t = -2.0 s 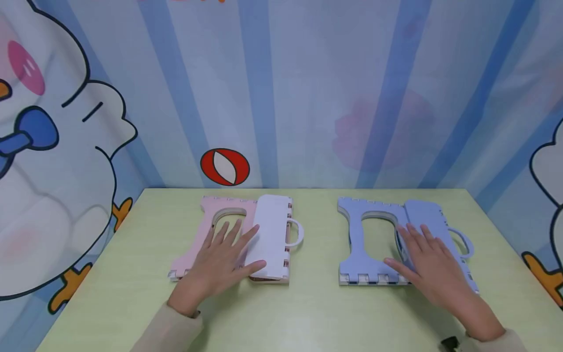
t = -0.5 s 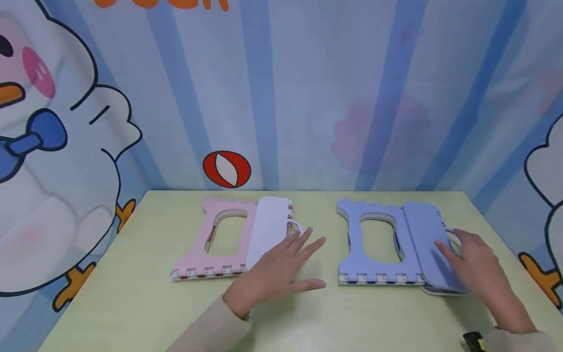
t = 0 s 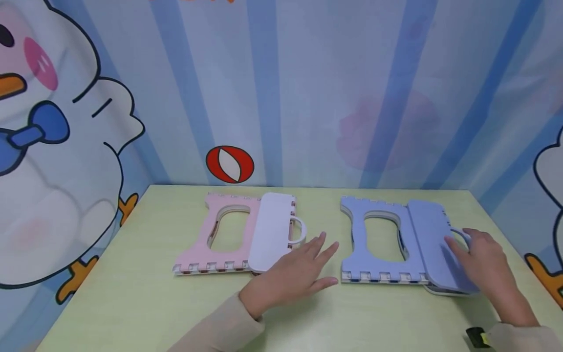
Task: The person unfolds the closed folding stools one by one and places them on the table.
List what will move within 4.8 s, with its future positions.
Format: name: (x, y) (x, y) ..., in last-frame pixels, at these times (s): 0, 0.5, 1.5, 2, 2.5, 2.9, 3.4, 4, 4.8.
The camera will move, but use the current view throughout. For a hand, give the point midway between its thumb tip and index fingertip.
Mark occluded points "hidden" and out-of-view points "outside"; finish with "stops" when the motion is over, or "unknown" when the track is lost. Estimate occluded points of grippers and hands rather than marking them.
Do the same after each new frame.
blue folding stool: (409, 242) (409, 242) (409, 242) (410, 244) (411, 243) (411, 237) (410, 227) (406, 217) (399, 209)
left hand: (334, 254) (346, 265) (354, 269) (356, 269) (361, 272) (365, 277) (363, 272) (359, 267) (356, 264)
right hand: (442, 231) (456, 234) (453, 235) (454, 236) (455, 233) (460, 221) (455, 204) (450, 187) (439, 173)

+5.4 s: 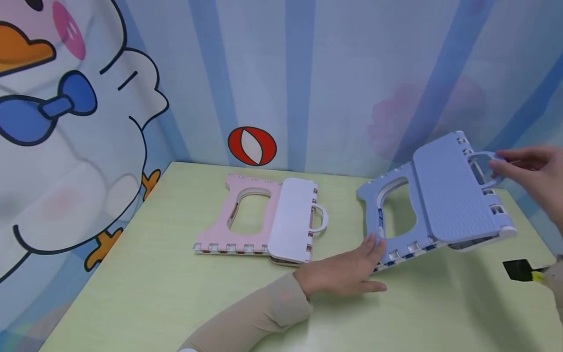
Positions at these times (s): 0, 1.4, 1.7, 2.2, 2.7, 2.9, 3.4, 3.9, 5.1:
blue folding stool: (428, 201) (415, 195) (412, 192) (407, 191) (404, 190) (401, 190) (395, 189) (391, 188) (387, 188)
left hand: (377, 255) (373, 249) (370, 246) (368, 245) (367, 244) stops
right hand: (477, 159) (452, 144) (440, 141) (427, 139) (422, 137) (417, 137) (404, 135) (398, 135) (389, 136)

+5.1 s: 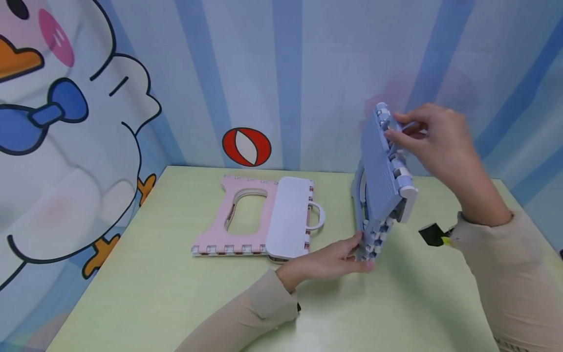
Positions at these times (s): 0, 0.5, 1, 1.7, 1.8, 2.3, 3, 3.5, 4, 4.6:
left hand: (360, 237) (361, 237) (359, 232) (363, 226) stops
right hand: (381, 131) (376, 131) (377, 131) (375, 131) (374, 131) (380, 128) (426, 126) (437, 151) (427, 175) (400, 203)

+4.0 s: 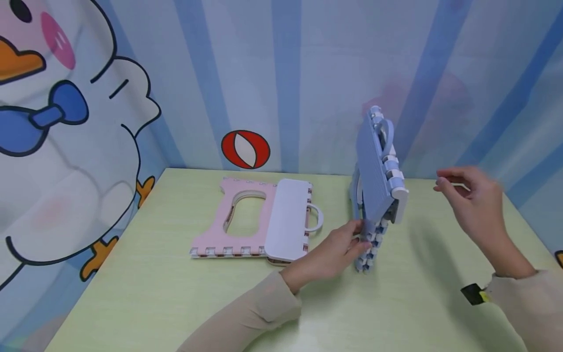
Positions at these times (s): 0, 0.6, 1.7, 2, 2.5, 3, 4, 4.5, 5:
right hand: (424, 177) (398, 205) (367, 225) (367, 224) (367, 225) (367, 226) (379, 230) (383, 230) (387, 231)

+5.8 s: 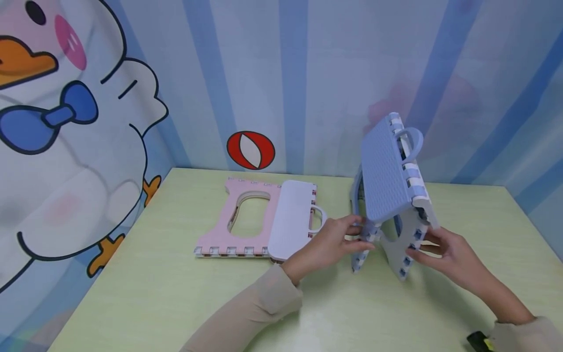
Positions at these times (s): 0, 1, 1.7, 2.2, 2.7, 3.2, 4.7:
blue folding stool: (391, 194) (394, 195) (396, 196) (398, 198) (398, 197) (399, 199) (402, 200)
right hand: (400, 234) (405, 235) (408, 236) (411, 236) (413, 236) (414, 236) (421, 237)

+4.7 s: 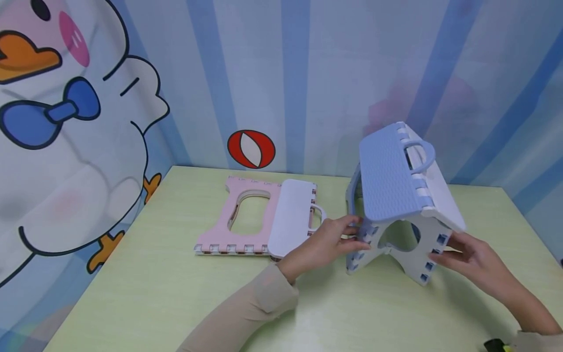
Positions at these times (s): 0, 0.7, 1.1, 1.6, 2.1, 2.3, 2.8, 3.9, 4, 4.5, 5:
blue folding stool: (401, 200) (403, 200) (403, 200) (405, 200) (409, 201) stops
left hand: (361, 232) (361, 231) (360, 230) (361, 229) (363, 229) (365, 230) (366, 231) (347, 198) (346, 194) (360, 175) (389, 166)
right hand: (420, 237) (424, 236) (423, 236) (425, 235) (430, 236) (432, 236) (432, 237) (475, 206) (479, 200) (459, 179) (438, 167)

